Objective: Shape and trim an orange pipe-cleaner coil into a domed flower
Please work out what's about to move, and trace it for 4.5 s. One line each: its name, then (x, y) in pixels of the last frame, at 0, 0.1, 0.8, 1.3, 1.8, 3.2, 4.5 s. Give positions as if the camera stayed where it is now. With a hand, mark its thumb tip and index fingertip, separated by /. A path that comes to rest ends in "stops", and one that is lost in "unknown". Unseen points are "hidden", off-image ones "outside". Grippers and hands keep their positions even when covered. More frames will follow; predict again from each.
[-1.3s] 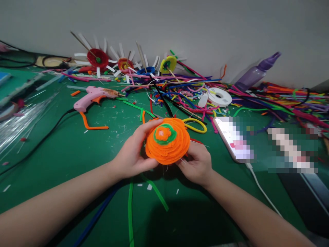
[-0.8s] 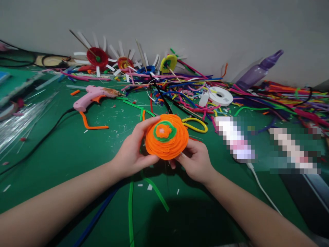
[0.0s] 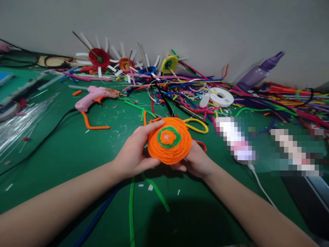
orange pipe-cleaner coil flower: (170, 141) (169, 139) (168, 133) (168, 132) (168, 133) (168, 134) (169, 137)
left hand: (163, 155)/(166, 122) (162, 152)/(164, 120) (160, 147)/(161, 118) (160, 145)/(161, 118) (159, 147)/(162, 119) (159, 147)/(162, 121) (160, 151)/(165, 124)
right hand: (169, 152)/(173, 154) (170, 151)/(171, 153) (171, 147)/(175, 139) (172, 147)/(172, 145) (169, 148)/(168, 144) (172, 149)/(173, 151) (174, 150)/(171, 161)

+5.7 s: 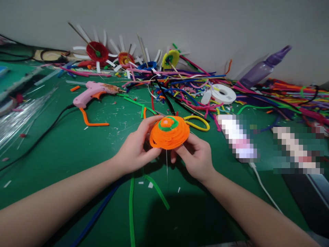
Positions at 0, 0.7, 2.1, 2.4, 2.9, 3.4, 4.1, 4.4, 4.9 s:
left hand: (161, 147)/(163, 119) (160, 145)/(163, 118) (159, 141)/(160, 115) (160, 142)/(160, 117) (160, 140)/(161, 117) (160, 145)/(163, 119) stops
right hand: (171, 144)/(172, 146) (172, 140)/(172, 148) (170, 140)/(174, 129) (168, 144)/(179, 126) (169, 143)/(178, 126) (171, 142)/(178, 130) (170, 145)/(174, 140) stops

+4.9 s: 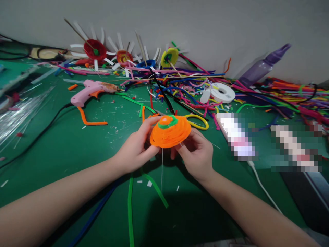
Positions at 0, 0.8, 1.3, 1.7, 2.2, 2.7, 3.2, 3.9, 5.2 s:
right hand: (170, 141)/(174, 137) (169, 146)/(173, 137) (169, 144)/(173, 139) (167, 144)/(173, 141) stops

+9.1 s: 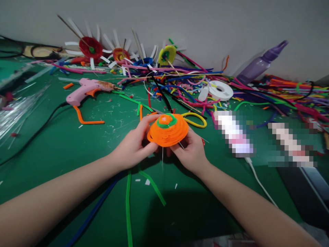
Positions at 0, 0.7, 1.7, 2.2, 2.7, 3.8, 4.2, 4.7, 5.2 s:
orange pipe-cleaner coil flower: (168, 130) (168, 130) (179, 129) (167, 146) (156, 140) (153, 133) (146, 123) (154, 128) (157, 131)
left hand: (156, 142)/(163, 119) (157, 143)/(162, 121) (161, 146)/(169, 114) (168, 170)/(174, 118) (160, 160)/(163, 114) (164, 160)/(160, 108) (150, 136)/(152, 106) (147, 125)/(162, 118) (154, 136)/(162, 116)
right hand: (164, 143)/(169, 138) (163, 143)/(169, 140) (181, 135)/(182, 128) (180, 144)/(173, 138) (178, 147)/(167, 128) (160, 154)/(160, 153) (168, 143)/(165, 146) (165, 144)/(160, 147) (169, 137)/(165, 128)

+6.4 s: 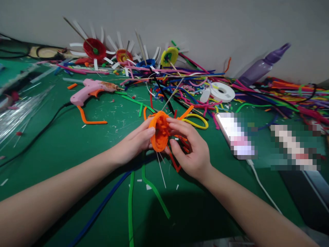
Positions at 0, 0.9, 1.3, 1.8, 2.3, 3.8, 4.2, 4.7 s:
right hand: (173, 141)/(166, 127) (170, 141)/(161, 137) (168, 142)/(160, 141) (166, 147)/(157, 143) stops

